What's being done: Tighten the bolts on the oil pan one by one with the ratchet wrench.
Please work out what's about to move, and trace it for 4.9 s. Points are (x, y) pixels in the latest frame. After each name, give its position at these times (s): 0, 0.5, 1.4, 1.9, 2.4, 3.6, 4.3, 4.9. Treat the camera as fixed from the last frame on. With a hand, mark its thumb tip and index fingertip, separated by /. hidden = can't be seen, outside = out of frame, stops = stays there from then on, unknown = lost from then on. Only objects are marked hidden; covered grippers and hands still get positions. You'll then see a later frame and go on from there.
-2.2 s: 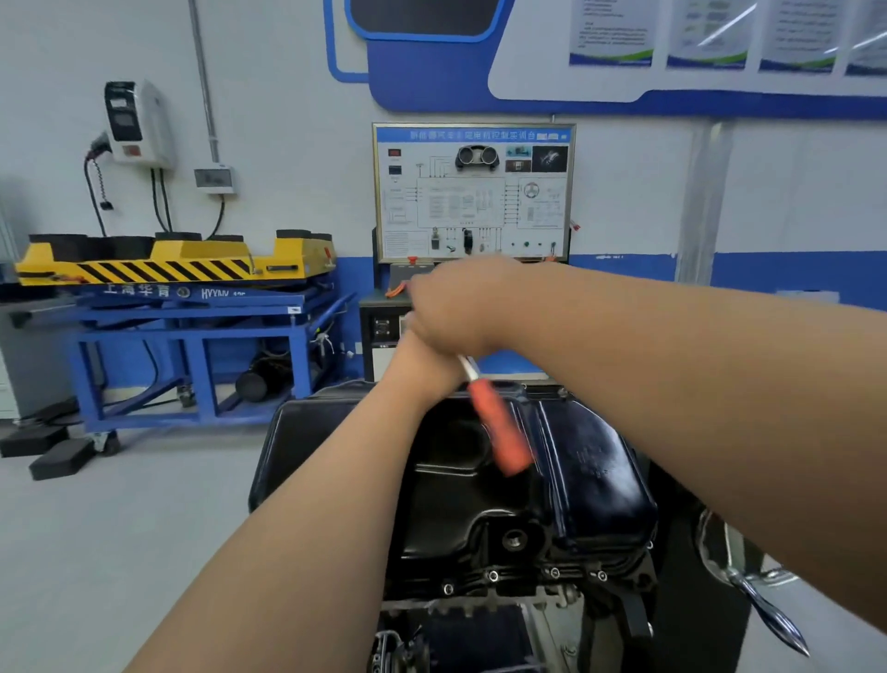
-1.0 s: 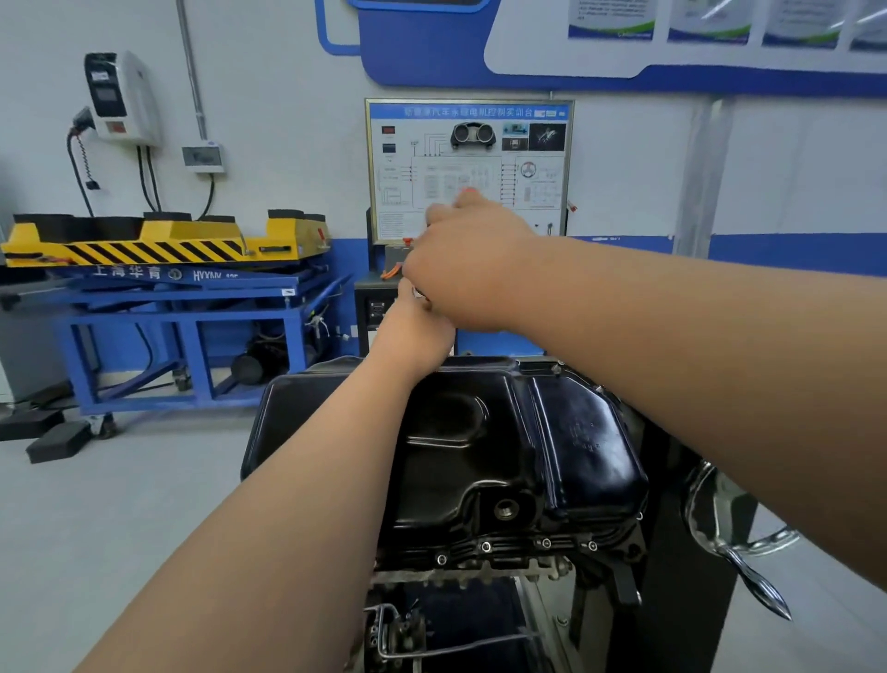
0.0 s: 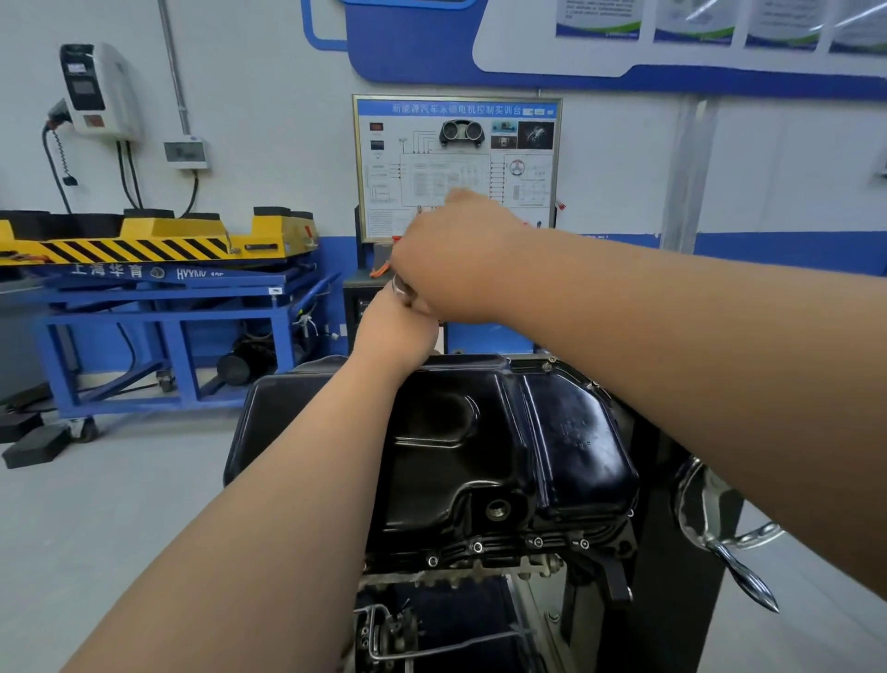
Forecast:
ratchet wrench with red handle: (403, 287) (476, 352) (427, 291) (431, 288) (426, 292) (493, 328) (409, 285) (456, 256)
left hand: (416, 316)/(429, 317) (413, 309)/(415, 322) (435, 313)/(439, 318) (433, 309)/(438, 326) (431, 312)/(429, 324) (419, 313)/(413, 333) (417, 313)/(408, 333) (435, 341)/(425, 356)
right hand: (413, 278)/(431, 279) (401, 276)/(446, 275) (427, 268)/(419, 260) (432, 268)/(422, 261) (430, 270)/(434, 266) (402, 300)/(444, 282) (403, 285)/(436, 269) (448, 260)/(459, 250)

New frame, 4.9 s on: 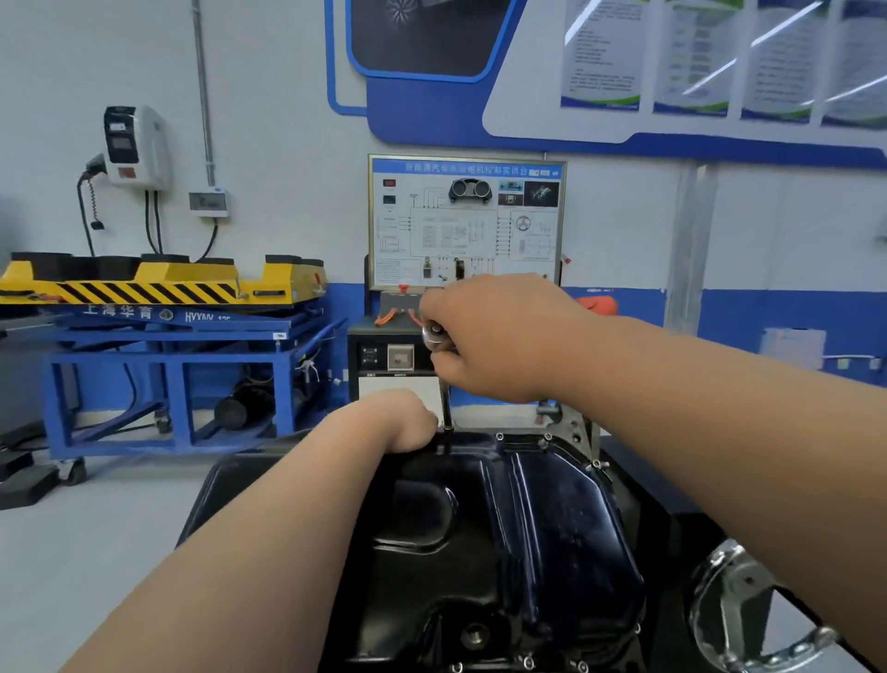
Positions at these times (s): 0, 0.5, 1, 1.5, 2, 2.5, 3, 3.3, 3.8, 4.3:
ratchet wrench with red handle: (438, 339) (451, 326) (411, 310) (447, 304) (460, 306) (460, 317) (453, 331) (465, 341) (527, 421) (444, 427)
left hand: (423, 415)/(412, 429) (430, 406)/(427, 418) (401, 425)/(390, 427) (412, 422)/(453, 435) (413, 424)/(458, 437) (421, 424)/(459, 435) (424, 423)/(456, 434) (451, 394)/(459, 395) (463, 389)/(464, 413) (454, 372)/(460, 387)
right hand: (430, 342)/(442, 332) (442, 325)/(454, 310) (402, 305)/(418, 295) (440, 305)/(453, 298) (456, 306)/(467, 294) (455, 317)/(464, 309) (441, 330)/(457, 325) (461, 325)/(485, 324) (435, 371)/(496, 362) (425, 347)/(483, 346)

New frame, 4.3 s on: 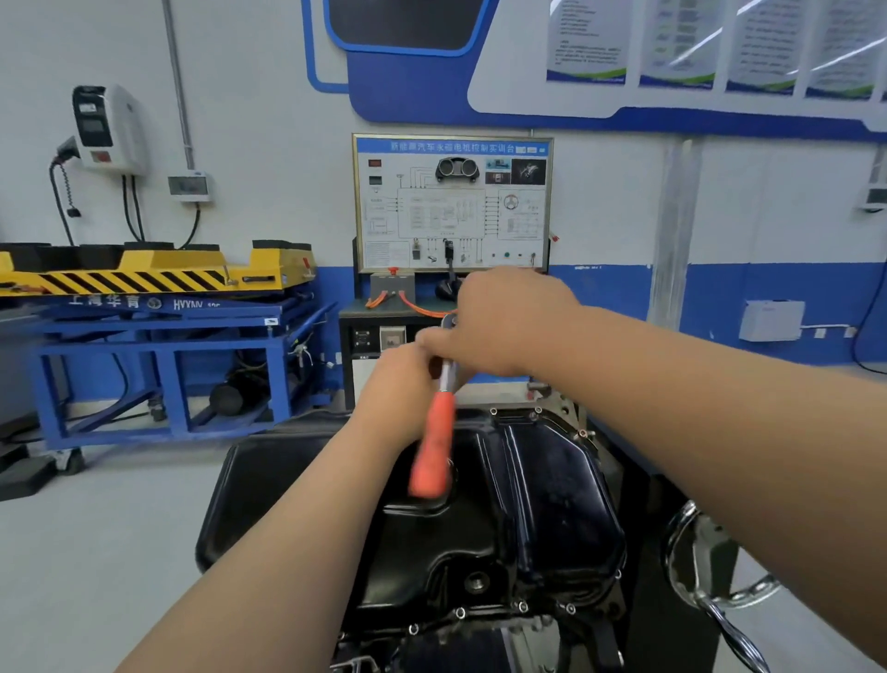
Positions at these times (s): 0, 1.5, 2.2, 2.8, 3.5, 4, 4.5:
ratchet wrench with red handle: (442, 402) (462, 319) (466, 395) (481, 387) (450, 337) (455, 337) (462, 337)
left hand: (449, 352)/(455, 366) (468, 365)/(460, 365) (461, 361)/(454, 378) (459, 356)/(448, 380) (457, 359)/(457, 372) (462, 363)/(455, 381) (463, 370)/(456, 379)
right hand: (423, 330)/(476, 328) (455, 314)/(487, 310) (434, 322)/(460, 303) (429, 324)/(447, 298) (463, 313)/(474, 319) (463, 312)/(468, 310) (480, 313)/(477, 316)

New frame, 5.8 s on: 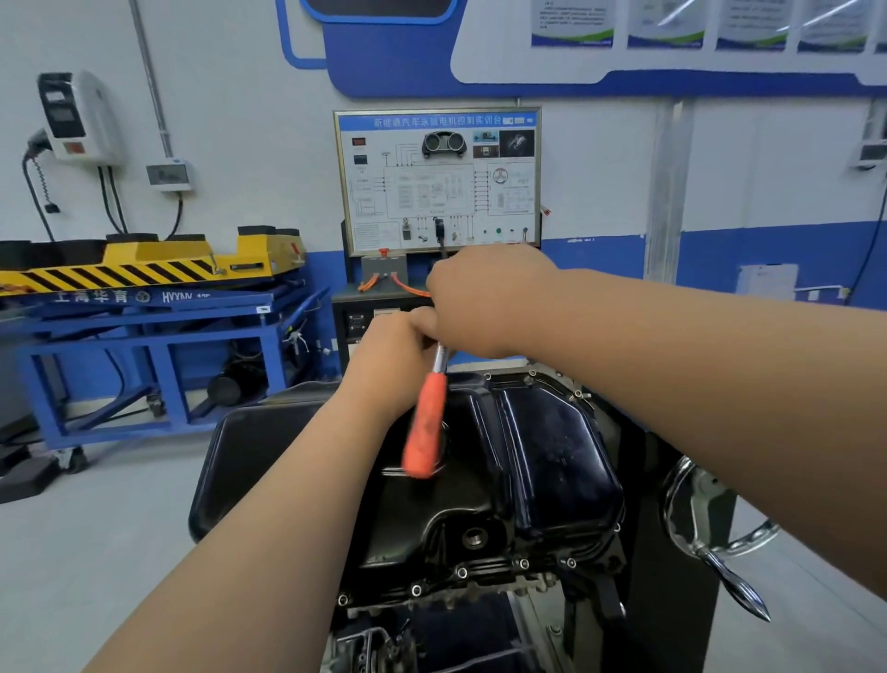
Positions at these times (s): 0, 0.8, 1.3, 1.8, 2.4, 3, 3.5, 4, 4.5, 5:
ratchet wrench with red handle: (435, 386) (442, 288) (452, 295) (449, 302) (437, 315) (525, 361) (457, 384) (434, 392) (439, 399) (438, 397)
left hand: (429, 340)/(427, 365) (449, 319)/(443, 341) (454, 323)/(454, 340) (444, 331)/(449, 333) (435, 335)/(445, 344) (446, 333)/(444, 325) (438, 336)/(453, 339) (446, 345)/(461, 349) (462, 341)/(480, 339) (451, 347)/(461, 345)
right hand: (429, 297)/(460, 303) (448, 274)/(464, 269) (458, 275)/(469, 280) (457, 273)/(455, 285) (451, 291)/(465, 287) (449, 284)/(468, 293) (426, 306)/(467, 297) (426, 306)/(472, 302) (430, 321)/(490, 315) (432, 320)/(487, 312)

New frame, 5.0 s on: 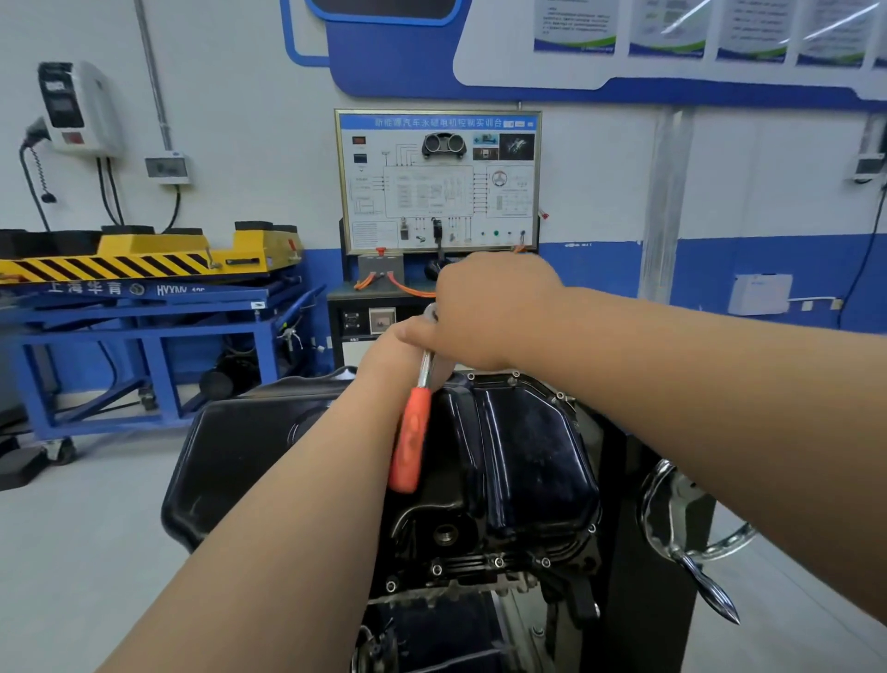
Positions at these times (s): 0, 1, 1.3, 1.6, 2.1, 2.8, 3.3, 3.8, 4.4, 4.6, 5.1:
ratchet wrench with red handle: (419, 395) (493, 392) (430, 316) (431, 400) (467, 392) (430, 297) (431, 309) stops
left hand: (435, 346)/(446, 344) (433, 339)/(443, 349) (423, 343)/(433, 351) (431, 345)/(436, 349) (444, 338)/(452, 332) (426, 348)/(428, 356) (427, 352)/(428, 358) (424, 351)/(432, 352) (424, 352)/(426, 353) stops
right hand: (412, 318)/(465, 311) (420, 306)/(445, 297) (438, 297)/(401, 278) (405, 318)/(456, 321) (407, 310)/(451, 311) (448, 295)/(428, 295) (448, 296)/(429, 293) (438, 305)/(432, 295) (440, 301)/(432, 300) (437, 306)/(460, 302) (439, 308)/(454, 307)

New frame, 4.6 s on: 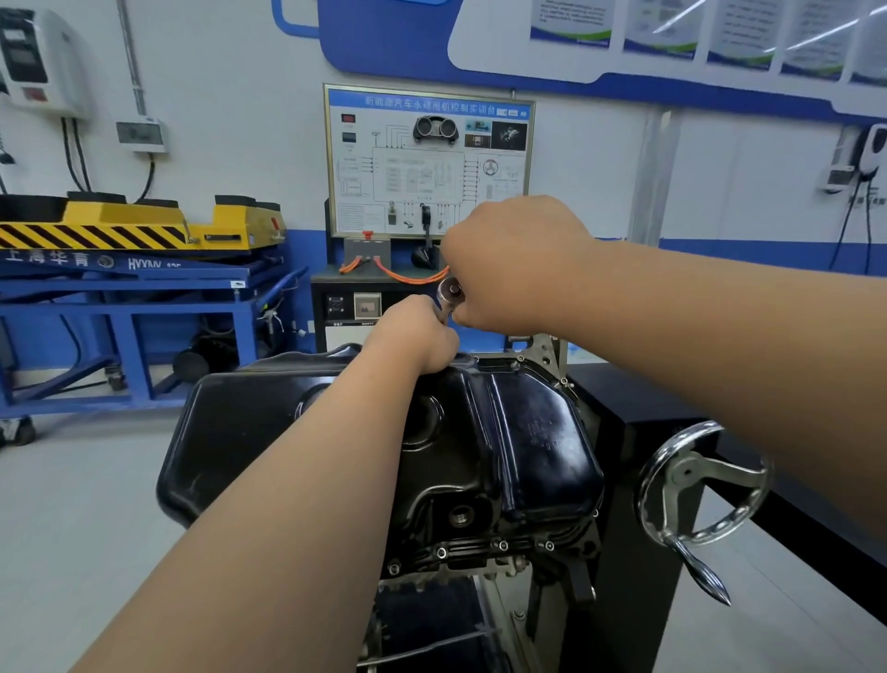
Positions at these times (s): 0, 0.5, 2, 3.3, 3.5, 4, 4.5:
ratchet wrench with red handle: (450, 291) (444, 289) (474, 277) (557, 341) (562, 324) (557, 356) (538, 358)
left hand: (431, 334)/(434, 337) (430, 328)/(432, 339) (488, 336)/(475, 336) (499, 311)/(493, 321) (486, 321)/(498, 334) (506, 331)/(480, 338) (493, 323)/(496, 337)
right hand: (457, 281)/(485, 276) (459, 282)/(479, 281) (481, 280)/(520, 280) (486, 274)/(552, 270) (478, 292)/(530, 281) (495, 293)/(553, 278) (487, 291)/(534, 284)

